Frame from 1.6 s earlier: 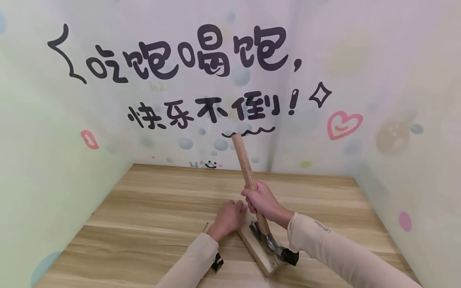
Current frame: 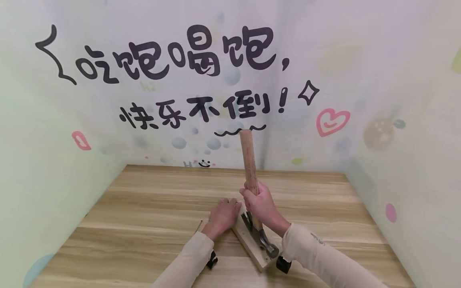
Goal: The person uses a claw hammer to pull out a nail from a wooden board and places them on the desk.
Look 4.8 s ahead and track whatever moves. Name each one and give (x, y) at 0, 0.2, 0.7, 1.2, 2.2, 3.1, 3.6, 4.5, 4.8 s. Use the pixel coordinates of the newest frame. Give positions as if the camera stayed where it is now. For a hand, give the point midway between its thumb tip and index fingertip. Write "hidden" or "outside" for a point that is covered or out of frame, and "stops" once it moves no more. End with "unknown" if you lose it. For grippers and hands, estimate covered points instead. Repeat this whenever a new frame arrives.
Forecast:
claw hammer with wooden handle: (253, 194) (258, 197) (262, 202) (263, 202) (264, 202) (277, 186) (277, 187) (274, 193) (275, 193)
thin metal nail: hidden hidden hidden hidden hidden (252, 221) (252, 224) (245, 218) (237, 214)
left hand: (238, 203) (238, 203) (238, 203) (238, 203) (237, 204) (238, 207) (252, 221) (245, 213) (237, 213)
right hand: (242, 191) (246, 195) (249, 202) (250, 203) (250, 201) (262, 188) (263, 187) (261, 193) (262, 194)

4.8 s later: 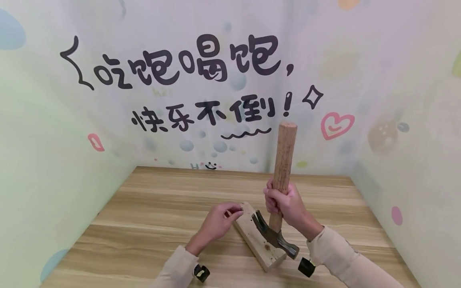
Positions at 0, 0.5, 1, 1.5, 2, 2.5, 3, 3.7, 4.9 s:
claw hammer with wooden handle: (279, 192) (284, 195) (281, 201) (281, 204) (282, 207) (283, 207) (286, 207) (282, 208) (289, 201)
thin metal nail: (243, 210) (222, 213) (201, 220) (199, 222) stops
left hand: (242, 212) (220, 213) (203, 221) (201, 222) (201, 222) (201, 220) (221, 208) (246, 201) (249, 204)
right hand: (267, 192) (271, 195) (269, 201) (268, 204) (269, 207) (271, 206) (274, 207) (270, 211) (281, 193)

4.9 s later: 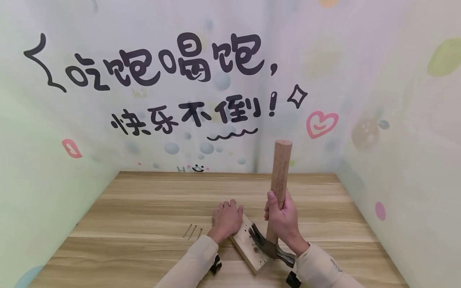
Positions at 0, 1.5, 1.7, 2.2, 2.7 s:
claw hammer with wooden handle: (276, 203) (297, 205) (298, 205) (297, 206) (296, 209)
right hand: (268, 195) (293, 188) (294, 187) (293, 185) (290, 191)

